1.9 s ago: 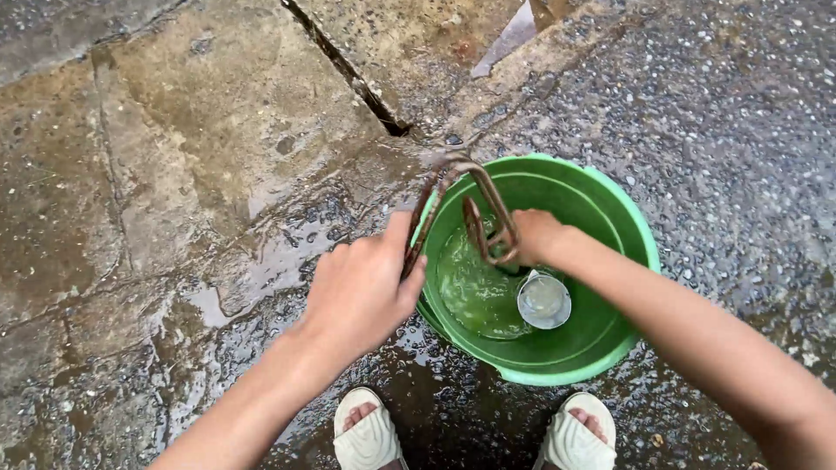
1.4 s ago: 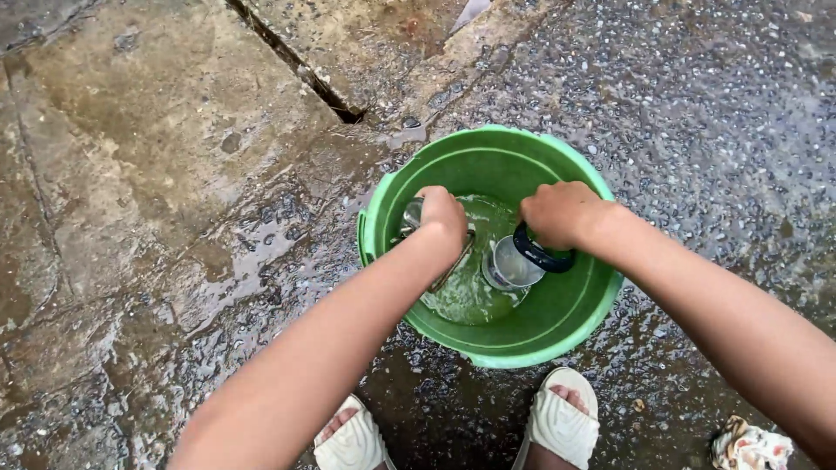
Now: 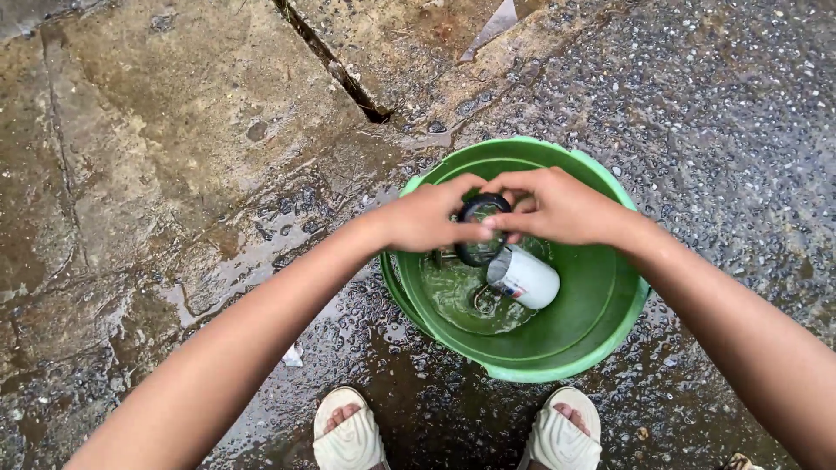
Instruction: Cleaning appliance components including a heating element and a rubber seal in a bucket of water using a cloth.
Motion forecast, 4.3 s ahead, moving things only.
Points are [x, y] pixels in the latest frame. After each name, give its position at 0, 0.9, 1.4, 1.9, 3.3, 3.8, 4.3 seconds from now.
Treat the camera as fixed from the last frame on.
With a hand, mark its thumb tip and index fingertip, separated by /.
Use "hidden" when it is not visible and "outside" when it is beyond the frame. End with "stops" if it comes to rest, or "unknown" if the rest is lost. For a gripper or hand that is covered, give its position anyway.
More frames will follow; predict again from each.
black rubber seal ring: [482, 227] [396, 181] [477, 183] [442, 161] [296, 204] [326, 267] hidden
left hand: [484, 251]/[479, 194] [378, 165]/[400, 146] [456, 160]/[476, 133] [418, 122]/[449, 119] [312, 206]/[313, 196] [331, 272]/[321, 259] [331, 291]/[349, 268]
right hand: [499, 227]/[491, 208] [456, 195]/[443, 220] [509, 132]/[497, 184] [449, 187]/[427, 134] [517, 175]/[510, 114] unknown

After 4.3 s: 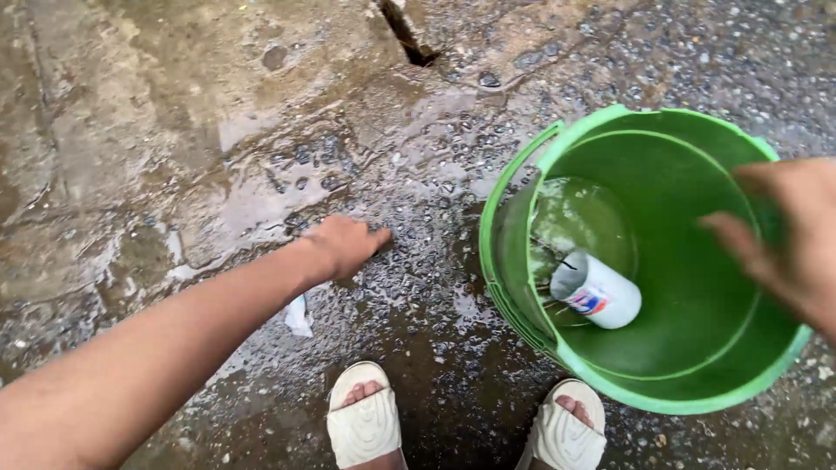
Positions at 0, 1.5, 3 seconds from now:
white plastic cup with label: [596, 290] [578, 137] [323, 298]
left hand: [361, 254]/[383, 231] [479, 233]/[484, 103] [341, 292]/[305, 313]
right hand: [686, 205]/[709, 163] [560, 220]/[608, 50] [600, 208]/[608, 130]

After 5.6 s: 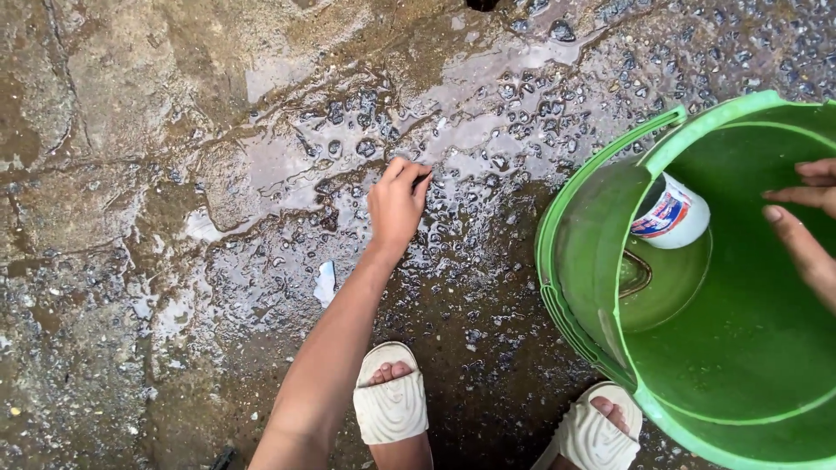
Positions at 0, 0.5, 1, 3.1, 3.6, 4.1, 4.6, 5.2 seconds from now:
black rubber seal ring: hidden hidden hidden [419, 183] [425, 197] [424, 203] [423, 210] [442, 202]
left hand: [425, 181]/[424, 174] [426, 201]/[426, 193] [420, 219]/[424, 210] [440, 208]/[435, 177] [460, 233]/[439, 191] [480, 203]/[440, 152] [480, 244]/[437, 192] [480, 240]/[447, 186]

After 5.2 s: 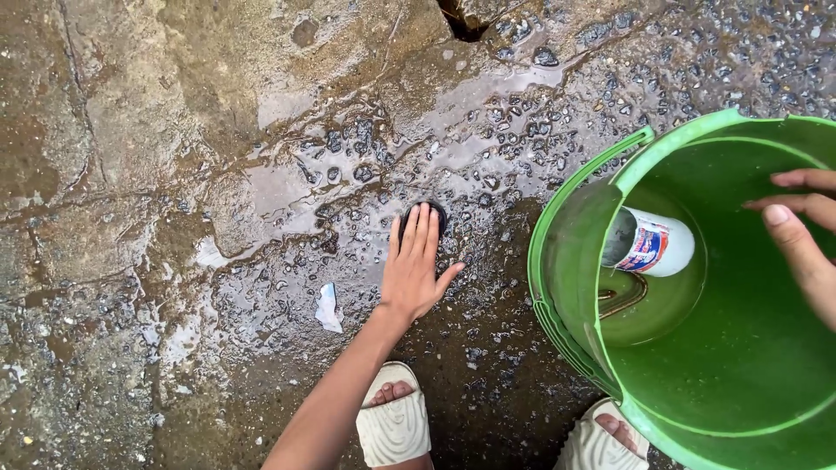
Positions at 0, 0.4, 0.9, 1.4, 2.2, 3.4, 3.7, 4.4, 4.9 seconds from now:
black rubber seal ring: [423, 222] [402, 246] [425, 234] [436, 219] [424, 220] [442, 190] [425, 222] [416, 205] [428, 203]
left hand: [463, 256]/[427, 207] [432, 286]/[412, 246] [458, 280]/[426, 235] [434, 240]/[428, 245] [454, 258]/[417, 213] [471, 235]/[435, 185] [449, 267]/[416, 214] [433, 254]/[406, 206] [448, 243]/[417, 197]
right hand: [773, 207]/[762, 211] [781, 208]/[767, 210] [780, 204]/[768, 209] [768, 210]/[758, 213] [769, 212]/[762, 212] [615, 344]/[596, 305] [428, 372]/[418, 333] [421, 227]/[428, 210] [430, 219]/[436, 212]

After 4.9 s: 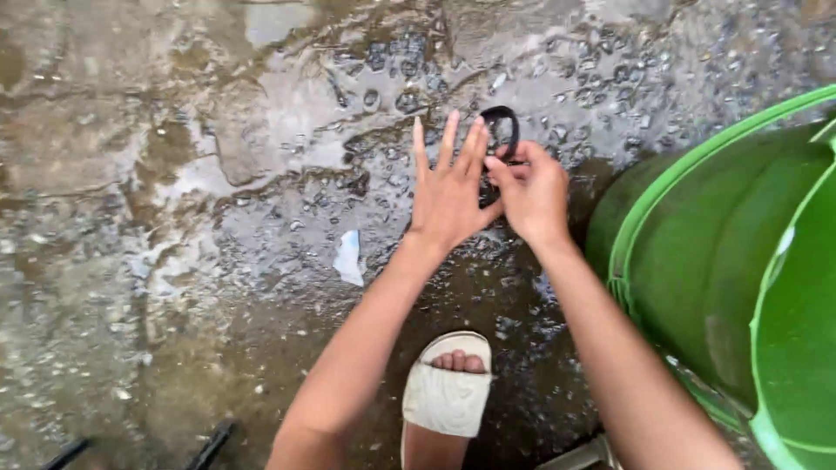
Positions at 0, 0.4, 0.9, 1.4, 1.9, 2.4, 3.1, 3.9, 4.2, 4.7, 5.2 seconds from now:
black rubber seal ring: [498, 136] [496, 132] [483, 113] [483, 115] [467, 140] [469, 101] [473, 105] [478, 95] [484, 123] [484, 106] [492, 105]
left hand: [513, 194]/[486, 126] [504, 186]/[481, 116] [488, 176]/[477, 108] [453, 148]/[472, 107] [449, 170]/[464, 132] [472, 122]/[464, 94] [469, 114]/[464, 90] [466, 126]/[471, 94] [487, 141]/[479, 110] [481, 127]/[479, 93] [488, 132]/[485, 91]
right hand: [495, 158]/[503, 149] [488, 165]/[499, 153] [477, 146]/[493, 134] [483, 151]/[492, 137] [480, 170]/[488, 152] [478, 161]/[496, 119] [480, 137]/[484, 123] [471, 126]/[491, 103] [492, 158]/[496, 146] [483, 142]/[493, 123] [498, 137]/[501, 126]

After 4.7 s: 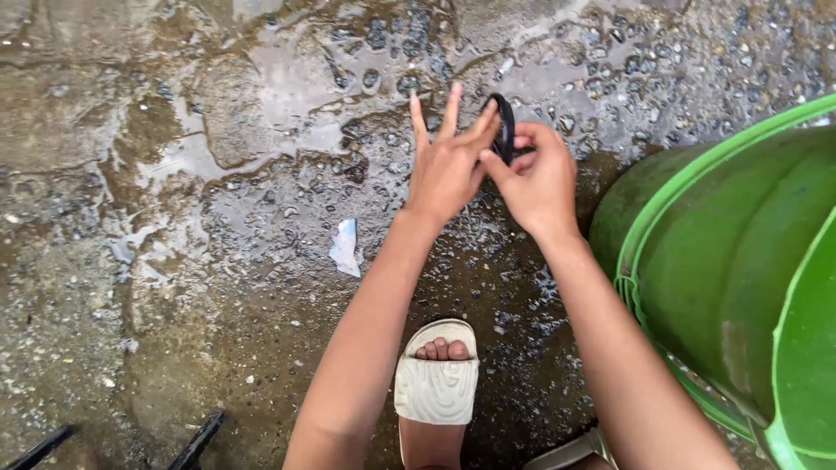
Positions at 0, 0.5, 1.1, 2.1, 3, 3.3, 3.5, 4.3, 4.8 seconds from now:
black rubber seal ring: [499, 129] [507, 128] [502, 133] [513, 136] [490, 179] [503, 174] [520, 183] [504, 175] [532, 202]
left hand: [493, 150]/[495, 114] [500, 156]/[501, 113] [487, 166]/[499, 123] [491, 157]/[507, 128] [459, 171]/[461, 149] [437, 158]/[458, 146] [407, 156]/[452, 133] [465, 167]/[477, 138] [508, 138]/[517, 95]
right hand: [494, 167]/[507, 148] [511, 164]/[515, 152] [500, 183]/[511, 166] [496, 166]/[511, 147] [513, 209]/[530, 170] [524, 207]/[538, 171] [522, 216]/[538, 209] [534, 218]/[541, 185] [534, 229]/[537, 219]

